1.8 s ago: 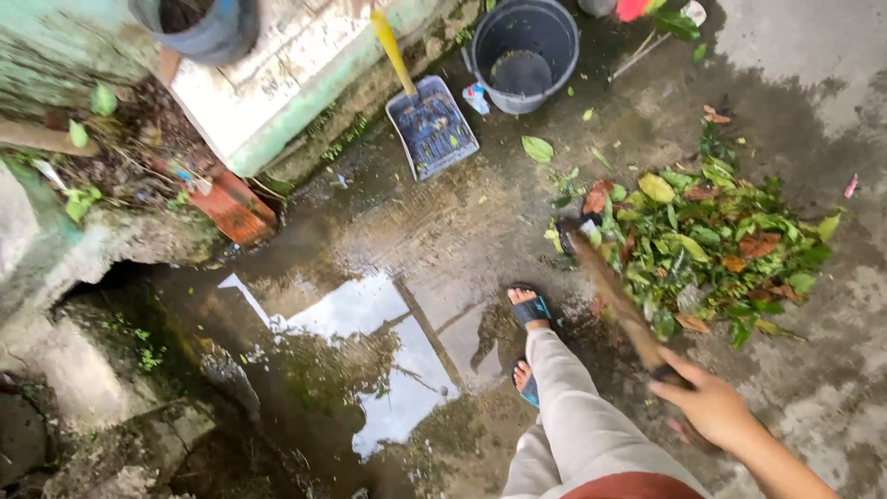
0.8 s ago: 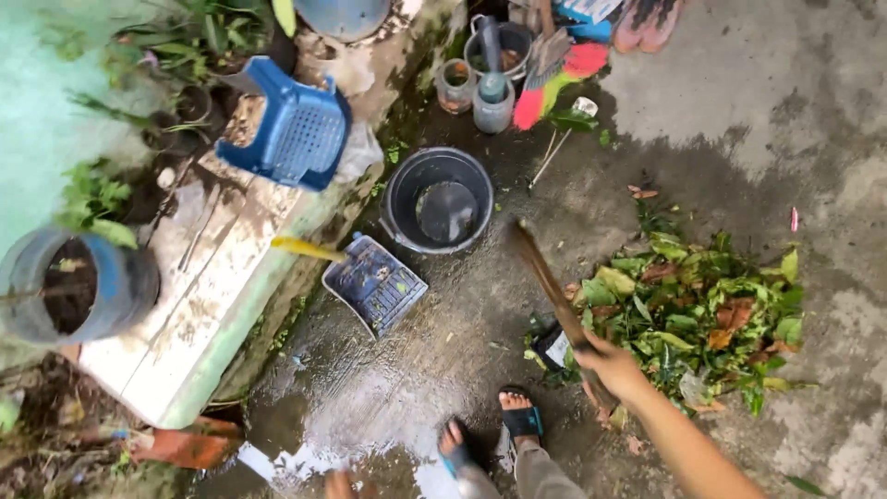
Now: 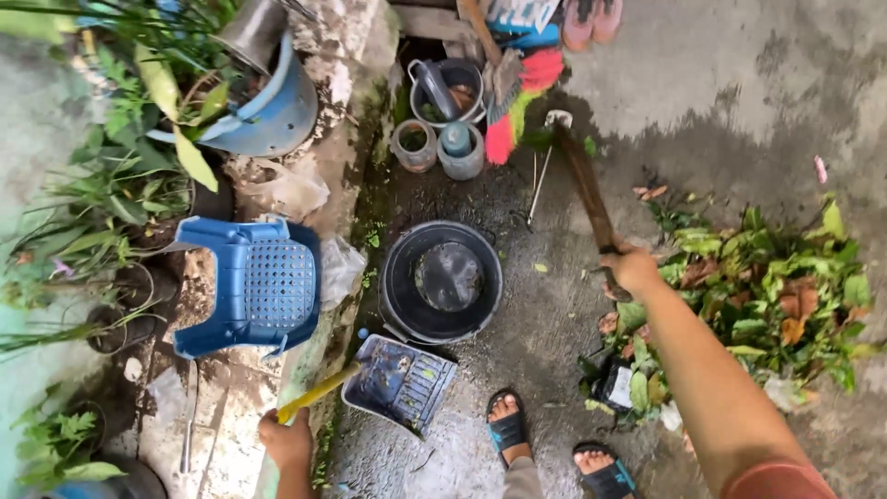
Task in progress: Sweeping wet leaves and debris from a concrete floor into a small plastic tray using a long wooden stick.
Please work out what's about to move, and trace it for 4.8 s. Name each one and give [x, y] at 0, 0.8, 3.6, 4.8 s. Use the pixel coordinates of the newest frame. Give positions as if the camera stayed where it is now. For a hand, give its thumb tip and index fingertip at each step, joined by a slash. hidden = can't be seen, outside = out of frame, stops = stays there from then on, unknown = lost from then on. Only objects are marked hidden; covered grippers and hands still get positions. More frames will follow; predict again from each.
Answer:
brown stick broom: [589, 197] [543, 206] [751, 256] [678, 310]
blue dustpan with yellow handle: [396, 383] [405, 380] [452, 375] [504, 345]
large dark green leaf: [541, 139] [541, 139] [582, 189] [532, 262]
left hand: [303, 407]/[273, 412] [321, 417]/[306, 410] [405, 455]/[400, 446] [473, 421]/[459, 417]
right hand: [604, 263]/[611, 242] [564, 268]/[569, 247] [843, 323]/[818, 288] [804, 370]/[756, 328]

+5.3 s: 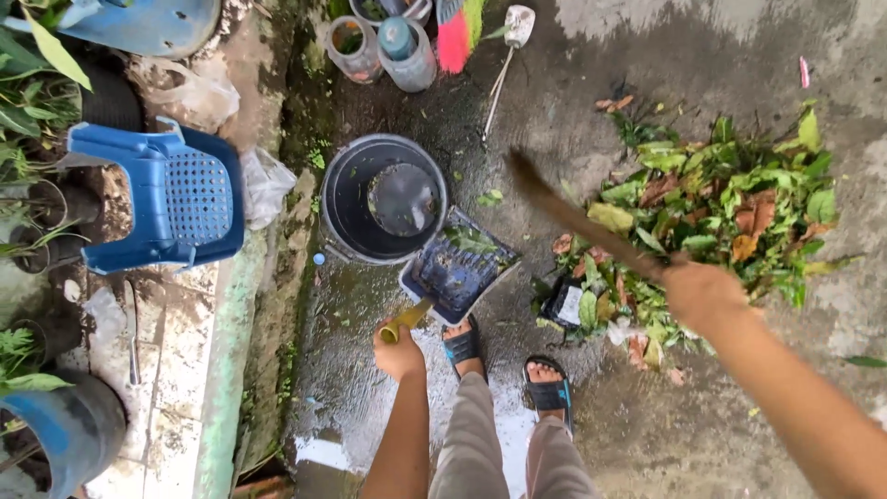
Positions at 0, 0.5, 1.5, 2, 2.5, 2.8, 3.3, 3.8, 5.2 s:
brown stick broom: [589, 226] [609, 273] [671, 493] [512, 426] [650, 452] [542, 445] [642, 446] [637, 486] [625, 412]
blue dustpan with yellow handle: [457, 266] [457, 268] [465, 316] [494, 321] [534, 333] [542, 339] [540, 338] [542, 336] [484, 331]
black plastic packet with white label: [565, 302] [565, 302] [565, 302] [528, 299] [491, 296] [498, 299] [494, 291] [486, 290] [437, 316]
large dark green leaf: [471, 241] [452, 296] [441, 335] [471, 339] hidden hidden hidden hidden hidden
left hand: [401, 328]/[392, 321] [408, 339]/[402, 331] [405, 348]/[401, 337] [441, 352]/[440, 336] [470, 350]/[468, 337] [480, 363]/[482, 345] [473, 363]/[474, 344] [477, 357]/[482, 344] [422, 350]/[415, 337]
right hand: [692, 299]/[686, 287] [705, 380]/[672, 321] outside outside outside outside outside outside outside/[656, 479]

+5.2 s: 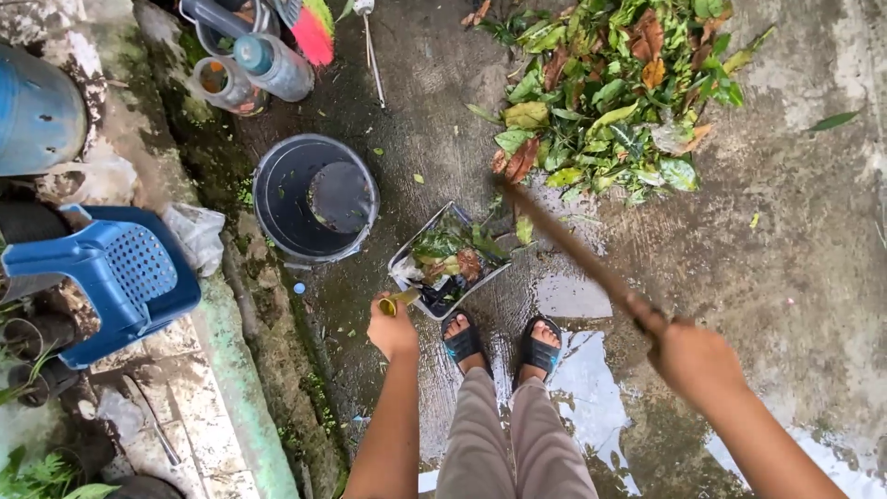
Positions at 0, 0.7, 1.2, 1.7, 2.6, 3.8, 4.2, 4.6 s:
brown stick broom: [579, 252] [594, 277] [539, 326] [564, 329] [517, 350] [659, 319] [532, 360] [533, 232]
blue dustpan with yellow handle: [448, 262] [452, 250] [454, 249] [454, 246] [427, 265] [450, 266] [449, 266] [430, 273]
black plastic packet with white label: [420, 281] [427, 268] [426, 266] [424, 261] [395, 276] [415, 287] [418, 288] [399, 297]
left hand: [399, 304]/[389, 297] [421, 302]/[411, 293] [421, 309]/[410, 297] [415, 313]/[407, 297] [375, 324]/[370, 305] [395, 326]/[388, 316] [397, 323]/[388, 315] [388, 336]/[378, 333]
right hand: [660, 340]/[632, 295] [686, 383]/[649, 326] [612, 434]/[580, 375] [591, 435]/[587, 411] [538, 466]/[549, 420] [662, 429]/[678, 383] [597, 469]/[578, 408] [581, 336]/[572, 297]

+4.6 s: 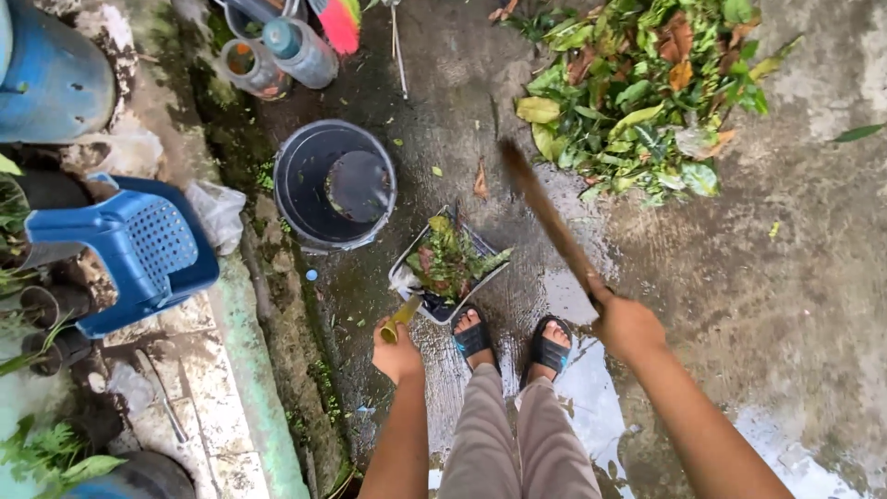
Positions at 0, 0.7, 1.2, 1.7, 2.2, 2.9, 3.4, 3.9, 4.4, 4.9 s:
brown stick broom: [554, 226] [567, 341] [443, 291] [475, 292] [593, 285] [636, 229] [652, 295] [608, 320] [618, 273] [787, 272]
blue dustpan with yellow handle: [446, 266] [440, 246] [240, 211] [269, 177] [269, 146] [495, 212] [524, 241] [521, 248] [527, 245] [531, 246]
pile of green and brown leaves: [642, 97] [642, 97] [642, 97] [642, 97] [642, 97] [653, 84] [671, 90] [656, 101] [658, 93] [667, 99]
left hand: [402, 327]/[392, 324] [349, 366]/[343, 357] [227, 349]/[220, 342] [323, 278]/[332, 273] [311, 296]/[325, 290] [453, 248]/[446, 234] [469, 273]/[471, 266] [483, 278]/[478, 269] [485, 289]/[484, 282] [491, 293]/[491, 283]
right hand: [600, 332]/[591, 293] [657, 450]/[631, 410] [570, 431]/[539, 375] [585, 432]/[559, 369] [682, 454]/[673, 392] [671, 351]/[668, 329] [727, 420]/[706, 356] [685, 416]/[648, 360] [674, 382]/[665, 368] [818, 399]/[818, 379]

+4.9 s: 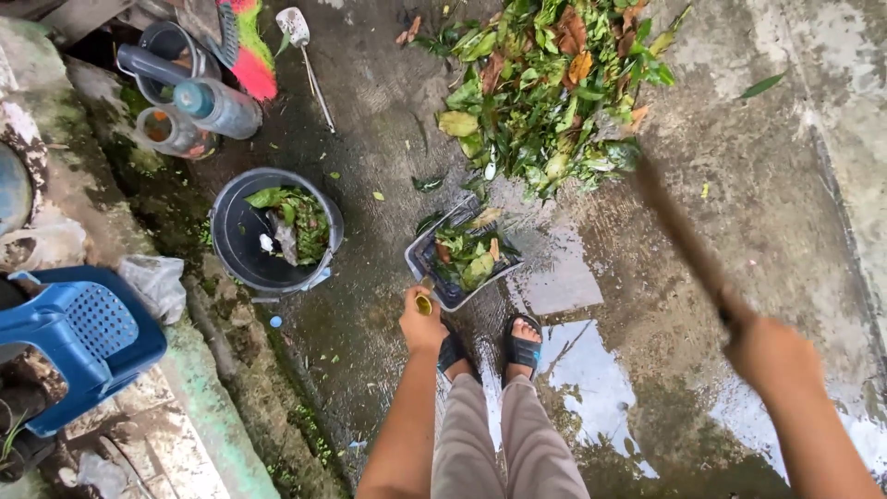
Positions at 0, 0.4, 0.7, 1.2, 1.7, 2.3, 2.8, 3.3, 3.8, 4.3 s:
brown stick broom: [686, 236] [583, 273] [630, 296] [671, 236] [728, 239] [611, 300] [596, 286] [635, 270] [575, 298] [531, 324]
right hand: [730, 350]/[731, 330] [651, 363]/[651, 361] [709, 384]/[709, 374] [755, 313]/[738, 287] [785, 356]/[790, 325] [693, 413]/[694, 371] [671, 374]/[650, 344] [686, 383]/[687, 357] [665, 405]/[654, 361] [637, 423]/[601, 378]

